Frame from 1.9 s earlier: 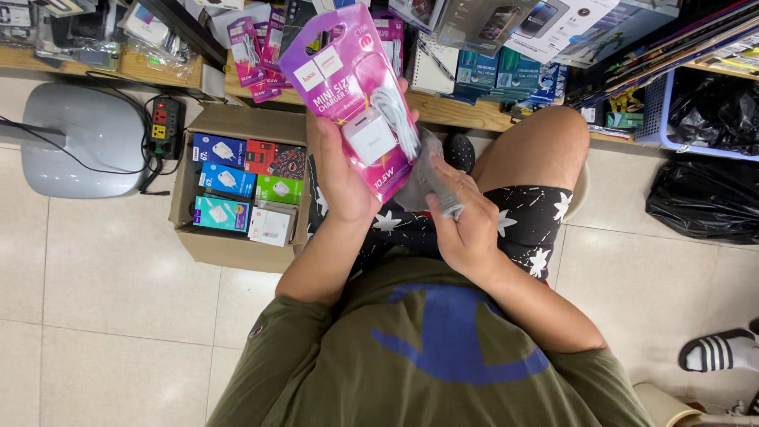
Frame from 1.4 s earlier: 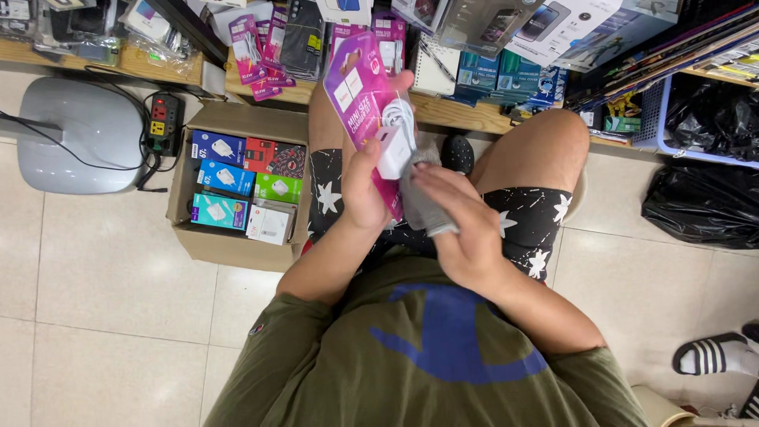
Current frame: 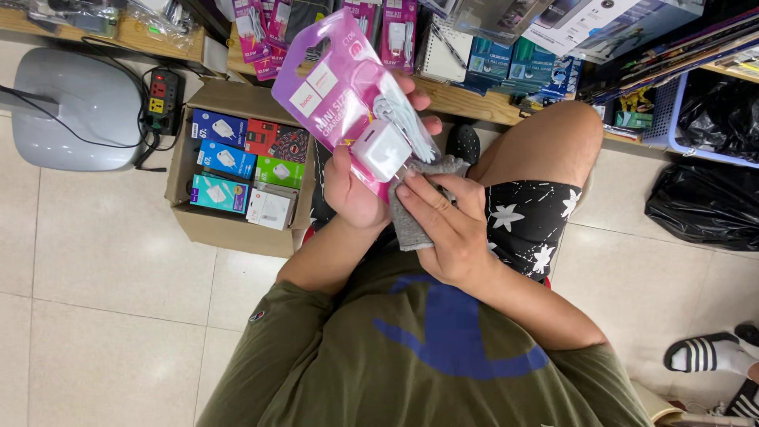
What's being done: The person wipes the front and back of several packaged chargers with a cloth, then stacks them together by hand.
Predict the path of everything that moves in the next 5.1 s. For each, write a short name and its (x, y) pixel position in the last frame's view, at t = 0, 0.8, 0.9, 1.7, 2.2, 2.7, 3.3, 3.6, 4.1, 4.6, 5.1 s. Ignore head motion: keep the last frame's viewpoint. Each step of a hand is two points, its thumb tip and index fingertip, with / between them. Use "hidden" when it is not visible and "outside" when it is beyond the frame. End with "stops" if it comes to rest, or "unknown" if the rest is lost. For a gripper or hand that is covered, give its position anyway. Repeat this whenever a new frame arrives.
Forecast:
pink packaged charger set: (353, 104) (363, 102) (366, 102) (366, 98) (444, 128) (425, 115) (397, 93) (418, 114) (442, 198) (438, 169) (443, 160)
gray cloth: (417, 208) (445, 178) (447, 178) (450, 169) (529, 117) (481, 135) (446, 179) (506, 150) (488, 141) (509, 138) (594, 114)
left hand: (338, 149)/(389, 81) (318, 108)/(391, 66) (321, 112)/(392, 67) (328, 111)/(379, 50) (428, 138)/(455, 117) (395, 108)/(438, 101) (376, 101)/(390, 42) (373, 96)/(433, 74) (432, 141)/(467, 172) (419, 131)/(470, 146) (416, 135)/(454, 125)
right hand: (415, 215)/(402, 190) (457, 193)/(439, 173) (465, 186)/(448, 166) (459, 180)/(454, 151) (577, 115)/(569, 84) (491, 145)/(485, 123) (468, 172)/(459, 162) (550, 146)/(533, 145) (492, 185)/(461, 128) (515, 174)/(498, 146) (662, 122)/(666, 86)

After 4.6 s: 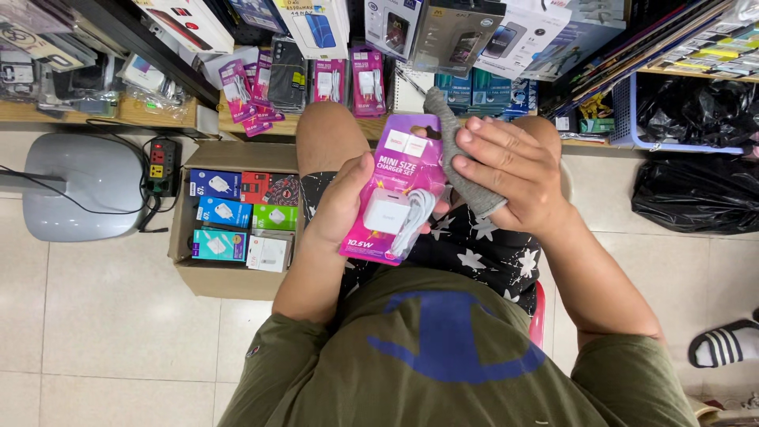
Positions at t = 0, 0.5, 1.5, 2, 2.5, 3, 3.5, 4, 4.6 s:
pink packaged charger set: (398, 190) (408, 183) (411, 146) (426, 152) (410, 141) (433, 148) (457, 161) (465, 175) (427, 139)
gray cloth: (460, 157) (528, 127) (428, 173) (473, 178) (450, 189) (468, 154) (487, 117) (502, 107) (486, 144)
left hand: (376, 160)/(423, 167) (380, 164)/(415, 152) (396, 181)/(409, 127) (424, 202)/(434, 143) (419, 188)/(420, 131) (447, 191)/(452, 146) (470, 201)/(482, 168) (482, 214)/(496, 181) (439, 175)/(447, 128)
right hand: (471, 186)/(452, 164) (580, 127)/(581, 97) (433, 195)/(410, 183) (497, 154)/(484, 152) (447, 199)/(431, 193) (478, 167)/(462, 124) (521, 129)/(526, 120) (532, 121)/(516, 103) (519, 153)/(523, 127)

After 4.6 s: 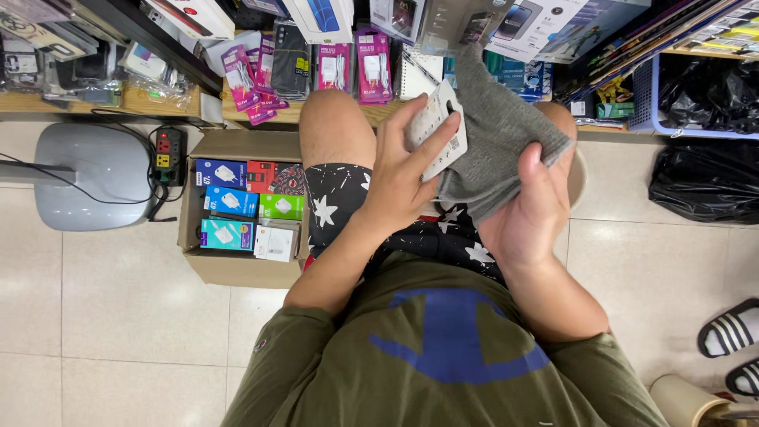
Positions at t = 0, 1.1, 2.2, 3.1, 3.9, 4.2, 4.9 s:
pink packaged charger set: (435, 130) (416, 173) (450, 153) (446, 120) (425, 110) (390, 126) (354, 110)
gray cloth: (498, 136) (414, 213) (620, 150) (468, 181) (443, 145) (481, 161) (397, 179)
left hand: (447, 169)/(457, 119) (400, 141)/(438, 102) (441, 158)/(479, 135) (436, 174)/(452, 110) (407, 139)/(426, 92) (363, 119)/(390, 80) (323, 110)/(362, 78)
right hand: (534, 146)/(539, 118) (459, 221)/(423, 192) (686, 179)/(677, 166) (483, 180)/(466, 144) (447, 190)/(429, 156) (532, 166)/(517, 158) (394, 220)/(375, 198)

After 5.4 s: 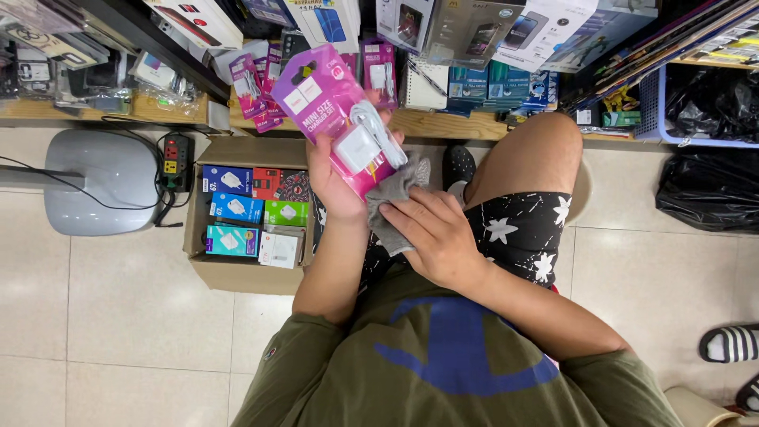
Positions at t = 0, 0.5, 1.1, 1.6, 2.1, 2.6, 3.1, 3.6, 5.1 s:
pink packaged charger set: (339, 122) (355, 128) (342, 145) (343, 138) (340, 150) (341, 137) (407, 147) (407, 126) (457, 147)
gray cloth: (394, 204) (395, 209) (412, 216) (402, 226) (423, 201) (419, 244) (456, 218) (474, 181) (564, 79)
left hand: (328, 133)/(348, 96) (334, 151)/(397, 125) (320, 181)/(369, 139) (303, 152)/(366, 124) (321, 178)/(366, 118) (311, 152)/(347, 97) (380, 143)/(343, 103) (377, 140)/(398, 88) (419, 159)/(435, 101)
right hand: (396, 228)/(382, 210) (385, 245)/(365, 217) (408, 244)/(386, 218) (400, 267)/(370, 243) (426, 212)/(414, 189) (428, 264)/(411, 240) (455, 209)/(452, 218) (516, 169)/(490, 163) (617, 92)/(614, 89)

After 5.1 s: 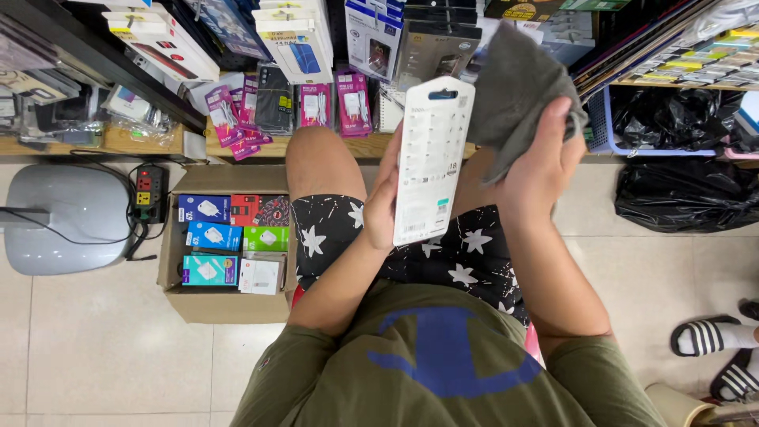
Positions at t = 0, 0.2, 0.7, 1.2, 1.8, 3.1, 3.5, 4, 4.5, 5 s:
pink packaged charger set: (431, 161) (421, 197) (410, 126) (386, 138) (417, 174) (383, 128) (374, 141) (372, 144) (411, 138) (455, 199)
gray cloth: (519, 97) (451, 113) (392, 188) (411, 229) (540, 246) (388, 204) (453, 218) (471, 196) (416, 193) (471, 114)
left hand: (396, 173)/(407, 120) (403, 175)/(420, 126) (372, 163)/(382, 123) (355, 149)/(352, 111) (385, 178)/(396, 129) (344, 145)/(346, 113) (352, 148)/(348, 107) (346, 154)/(347, 107) (380, 180)/(377, 129) (422, 199)/(439, 150)
right hand: (564, 106)/(563, 104) (436, 187)/(440, 117) (367, 252)/(363, 201) (424, 252)/(412, 218) (545, 240)/(508, 188) (387, 261)/(362, 241) (482, 213)/(480, 190) (519, 202)/(501, 176) (390, 259)/(387, 204) (519, 97)/(486, 75)

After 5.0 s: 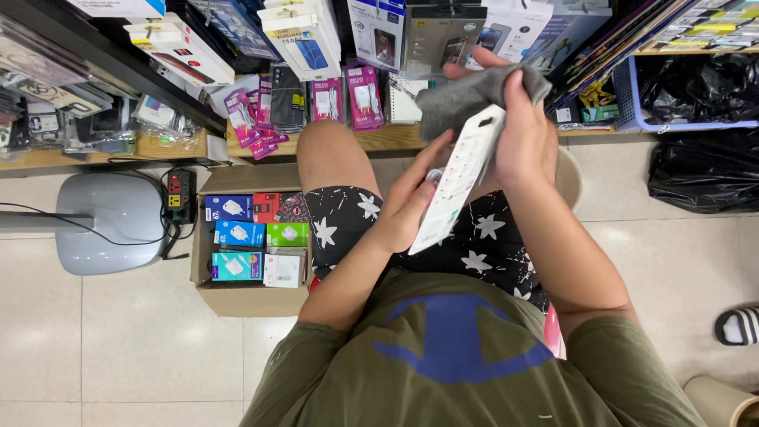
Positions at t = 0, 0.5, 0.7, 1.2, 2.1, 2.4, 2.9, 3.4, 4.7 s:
pink packaged charger set: (458, 180) (371, 125) (378, 124) (381, 107) (353, 82) (354, 82) (350, 80) (357, 84) (357, 84)
gray cloth: (474, 95) (445, 140) (445, 143) (444, 146) (446, 140) (427, 130) (423, 133) (436, 141) (499, 112)
left hand: (425, 182)/(441, 132) (343, 129)/(381, 100) (355, 134)/(382, 98) (411, 137)/(347, 93) (368, 86)/(340, 86) (373, 86)/(340, 79) (368, 89)/(332, 83) (366, 121)/(354, 116) (339, 131)/(331, 116)
right hand: (522, 73)/(488, 54) (468, 108)/(454, 117) (467, 112)/(454, 117) (465, 114)/(453, 120) (466, 102)/(458, 118) (445, 96)/(439, 116) (438, 100)/(439, 118) (453, 106)/(453, 120) (540, 77)/(503, 84)

